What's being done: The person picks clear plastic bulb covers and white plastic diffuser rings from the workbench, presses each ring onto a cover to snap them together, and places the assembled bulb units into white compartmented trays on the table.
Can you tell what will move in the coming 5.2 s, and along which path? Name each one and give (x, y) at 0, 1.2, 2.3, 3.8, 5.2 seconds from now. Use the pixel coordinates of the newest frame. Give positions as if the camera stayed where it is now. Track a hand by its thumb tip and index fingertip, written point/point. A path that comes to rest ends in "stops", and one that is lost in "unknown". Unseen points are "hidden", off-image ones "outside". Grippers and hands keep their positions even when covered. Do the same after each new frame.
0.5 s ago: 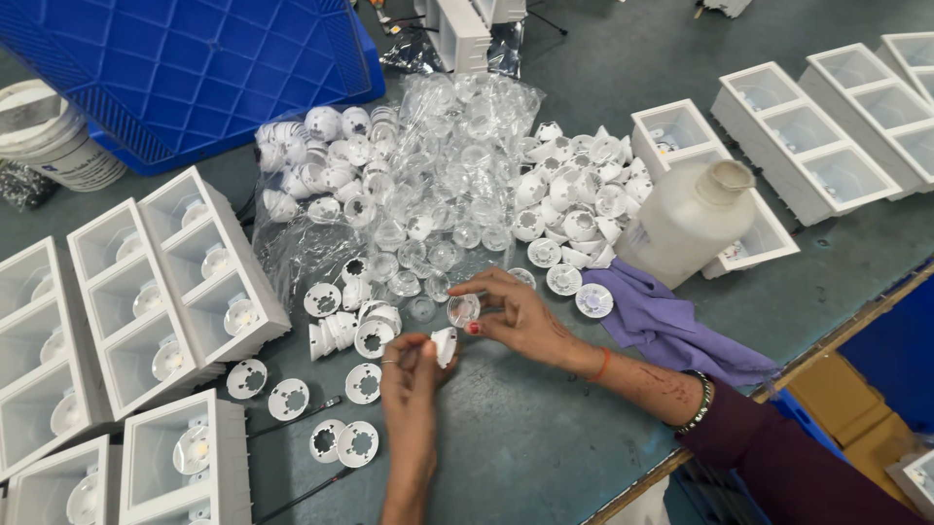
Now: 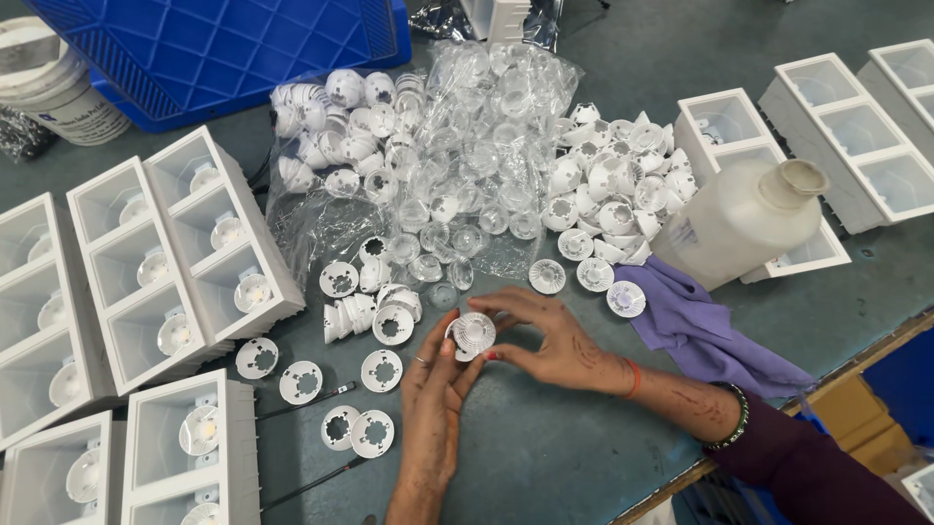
white plastic diffuser ring: (464, 340) (470, 349) (477, 341) (476, 344) (491, 347)
clear plastic bulb cover: (474, 331) (471, 345) (477, 340) (485, 344) (492, 347)
left hand: (445, 342)/(457, 315) (450, 351)/(451, 330) (461, 353)/(462, 324) (449, 342)/(472, 327) (475, 353)/(480, 328)
right hand: (491, 356)/(471, 303) (497, 372)/(494, 349) (505, 339)/(479, 316) (495, 371)/(476, 323) (492, 382)/(479, 335)

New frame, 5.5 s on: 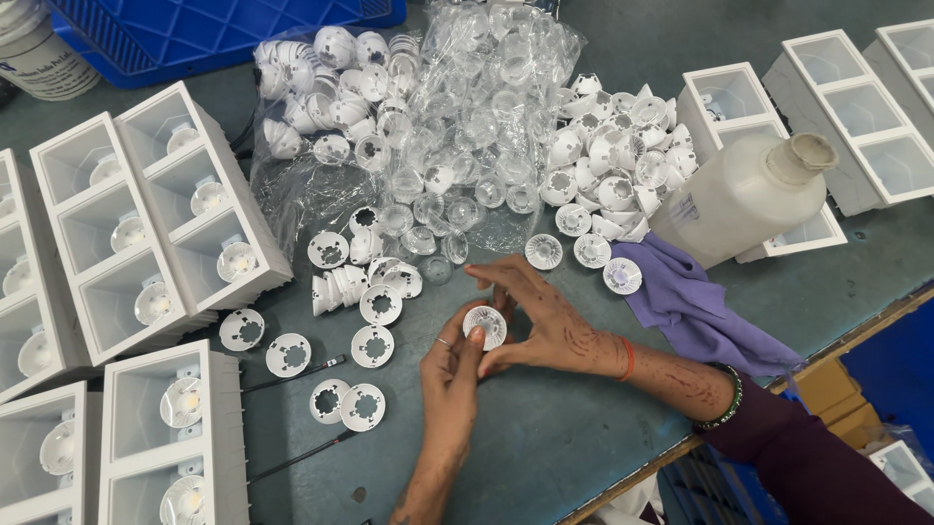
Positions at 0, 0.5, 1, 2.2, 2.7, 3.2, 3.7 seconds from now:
left hand: (476, 332)/(481, 303) (471, 332)/(465, 306) (468, 335)/(459, 304) (390, 320)/(418, 279) (369, 323)/(418, 276) (376, 325)/(425, 285) (386, 323)/(433, 292)
right hand: (484, 366)/(466, 278) (489, 325)/(454, 295) (484, 326)/(451, 291) (609, 168)/(644, 114) (534, 254)/(507, 235) (513, 283)/(493, 276) (513, 284)/(493, 276)

